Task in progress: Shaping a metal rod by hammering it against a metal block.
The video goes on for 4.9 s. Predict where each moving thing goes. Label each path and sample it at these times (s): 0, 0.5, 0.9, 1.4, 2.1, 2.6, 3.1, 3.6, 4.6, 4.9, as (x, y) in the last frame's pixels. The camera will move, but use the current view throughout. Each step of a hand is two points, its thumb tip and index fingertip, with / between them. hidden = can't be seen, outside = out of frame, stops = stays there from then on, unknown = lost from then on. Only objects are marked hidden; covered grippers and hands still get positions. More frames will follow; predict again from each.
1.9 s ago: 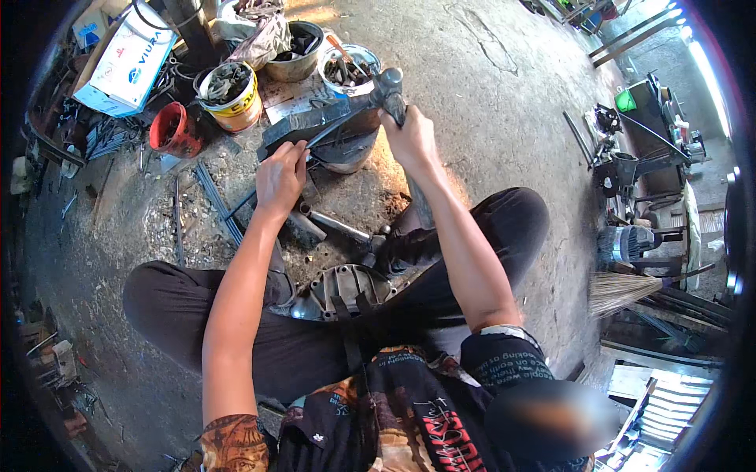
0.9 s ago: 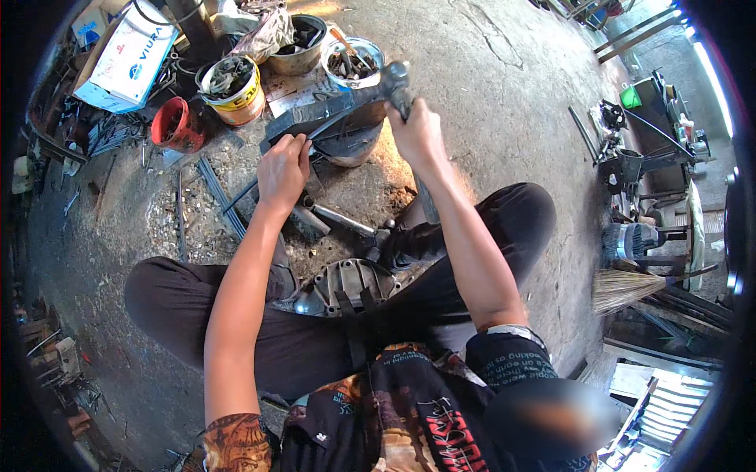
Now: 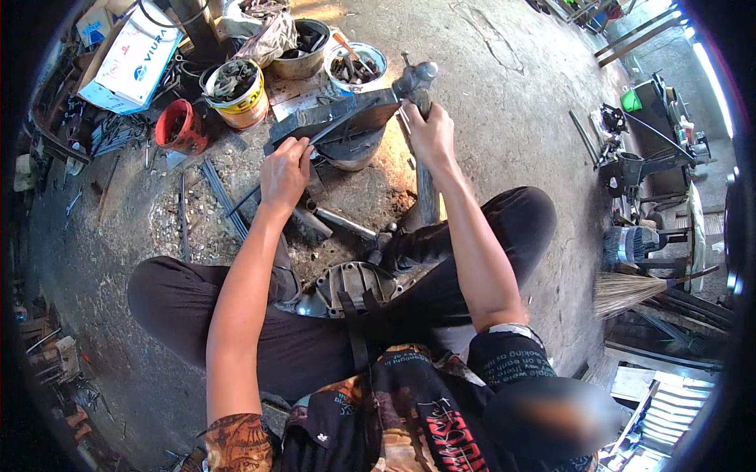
ball-peen hammer with wooden handle: (421, 99) (438, 75) (417, 104) (405, 98) (420, 100) (434, 78) (419, 103) (413, 91) (404, 100) (410, 97)
right hand: (404, 104)/(419, 121) (407, 88)/(424, 96) (402, 108)/(416, 127) (396, 103)/(416, 116) (406, 106)/(421, 120) (408, 87)/(426, 98) (405, 107)/(418, 125) (396, 97)/(416, 107) (392, 104)/(412, 119) (401, 94)/(417, 101)

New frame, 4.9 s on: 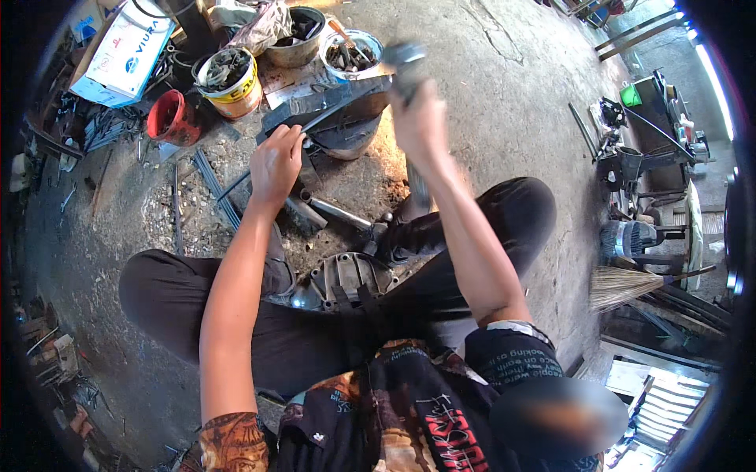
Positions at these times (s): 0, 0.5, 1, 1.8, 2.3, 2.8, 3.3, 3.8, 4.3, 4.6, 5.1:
ball-peen hammer with wooden handle: (408, 84) (413, 87) (450, 58) (398, 92) (404, 91) (408, 83) (397, 92) (424, 83) (440, 69) (412, 90) (394, 91)
right hand: (399, 82)/(415, 89) (398, 91)/(413, 111) (413, 66)/(427, 79) (387, 95)/(407, 109) (391, 93)/(409, 104) (392, 89)/(410, 103) (390, 86)/(412, 99) (409, 86)/(421, 108) (407, 79)/(422, 88) (396, 92)/(409, 114) (381, 95)/(403, 108)

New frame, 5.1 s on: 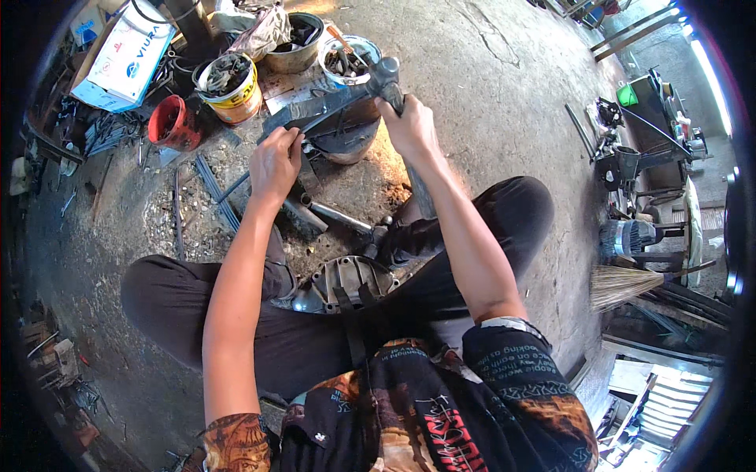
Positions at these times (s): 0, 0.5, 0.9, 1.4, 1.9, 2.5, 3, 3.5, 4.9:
ball-peen hammer with wooden handle: (392, 94) (407, 94) (416, 83) (406, 87) (413, 88) (386, 93) (412, 85) (432, 65) (407, 92)
right hand: (380, 98)/(402, 112) (387, 94)/(403, 119) (397, 88)/(416, 104) (393, 86)/(412, 97) (397, 91)/(414, 106) (383, 86)/(408, 92) (394, 90)/(412, 107) (402, 76)/(410, 86) (391, 92)/(403, 115)

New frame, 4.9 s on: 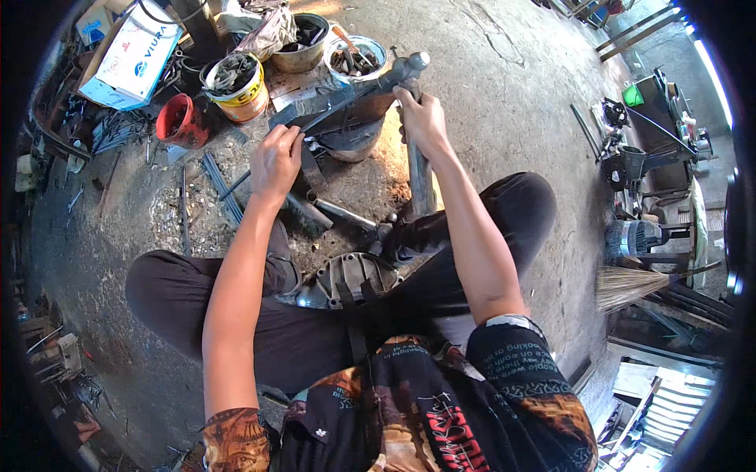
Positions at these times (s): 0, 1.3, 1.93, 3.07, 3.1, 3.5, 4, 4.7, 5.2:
ball-peen hammer with wooden handle: (410, 90) (399, 80) (384, 89) (368, 88) (371, 86) (396, 84) (380, 66) (403, 76) (380, 77)
left hand: (301, 136)/(296, 130) (297, 134)/(294, 128) (302, 134)/(299, 129) (300, 128)/(298, 130) (300, 128)/(297, 130) (301, 128)/(294, 136) (303, 129)/(295, 140) stops
right hand: (394, 89)/(406, 112) (394, 87)/(412, 106) (391, 84)/(411, 92) (384, 91)/(406, 102) (385, 90)/(406, 103) (389, 91)/(410, 109) (401, 76)/(414, 87) (390, 89)/(408, 106) (386, 86)/(405, 95)

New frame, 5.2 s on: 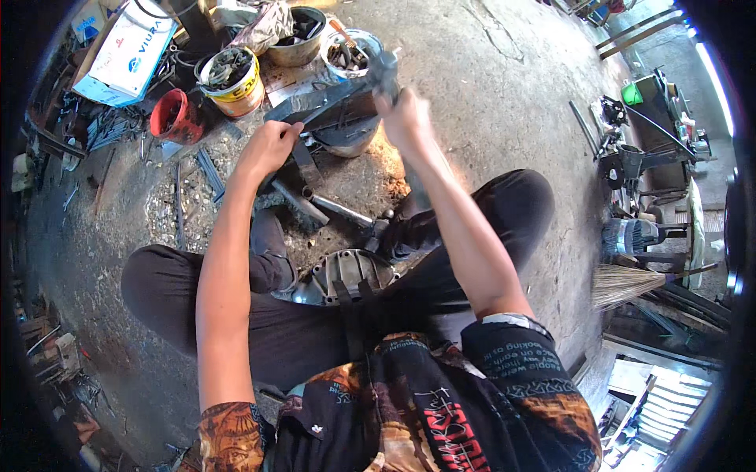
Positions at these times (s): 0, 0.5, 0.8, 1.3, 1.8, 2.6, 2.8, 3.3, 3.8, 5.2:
ball-peen hammer with wooden handle: (387, 88) (416, 87) (393, 75) (413, 92) (404, 162) (384, 143) (381, 142) (386, 165) (386, 165) hidden
thin metal rod: (304, 123) (303, 122) (303, 122) (300, 123) (304, 125) (304, 127) (297, 118) (267, 92) (259, 68) (296, 100)
left hand: (302, 124)/(288, 141) (301, 122)/(285, 143) (300, 122)/(283, 145) (298, 125)/(282, 148) (301, 125)/(289, 152) (303, 128)/(292, 157) (296, 114)/(291, 146) (265, 81)/(285, 84) (234, 68)/(251, 69) (305, 105)/(288, 114)
right hand: (384, 82)/(404, 91) (388, 85)/(406, 105) (381, 80)/(402, 95) (394, 90)/(403, 111) (403, 138)/(397, 143) (397, 152)/(388, 157) (392, 152)/(390, 156) (382, 93)/(380, 97) (344, 84)/(340, 77) (353, 83)/(349, 83)

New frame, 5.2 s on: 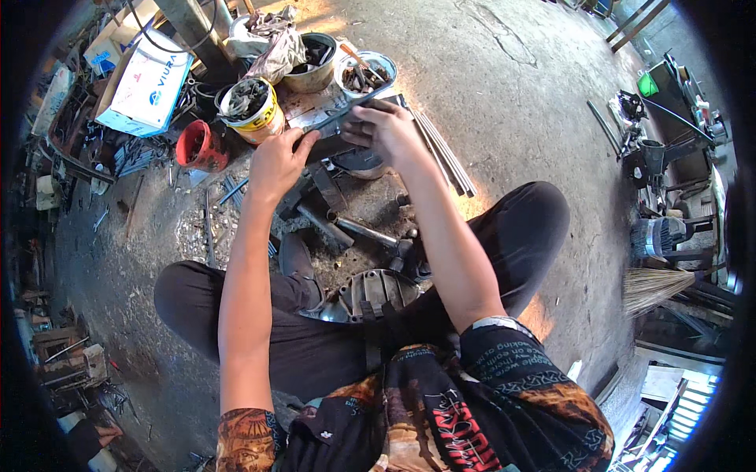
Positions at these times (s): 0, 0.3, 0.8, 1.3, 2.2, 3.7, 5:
ball-peen hammer with wooden handle: hidden (400, 166) (402, 183) (453, 85) (398, 92) (401, 118) (411, 117)
thin metal rod: (310, 131) (310, 139) (309, 150) (313, 145) (317, 146) (323, 147) (326, 146)
left hand: (317, 136)/(303, 145) (315, 136)/(297, 153) (321, 146)/(304, 162) (323, 142)/(305, 157) (326, 147)/(308, 164) (331, 144)/(313, 157) (330, 147)/(313, 164)
right hand: (362, 110)/(359, 111) (407, 159)/(389, 173) (413, 172)/(407, 171) (457, 71)/(452, 80) (403, 101)/(425, 109) (398, 121)/(413, 139) (406, 117)/(419, 140)

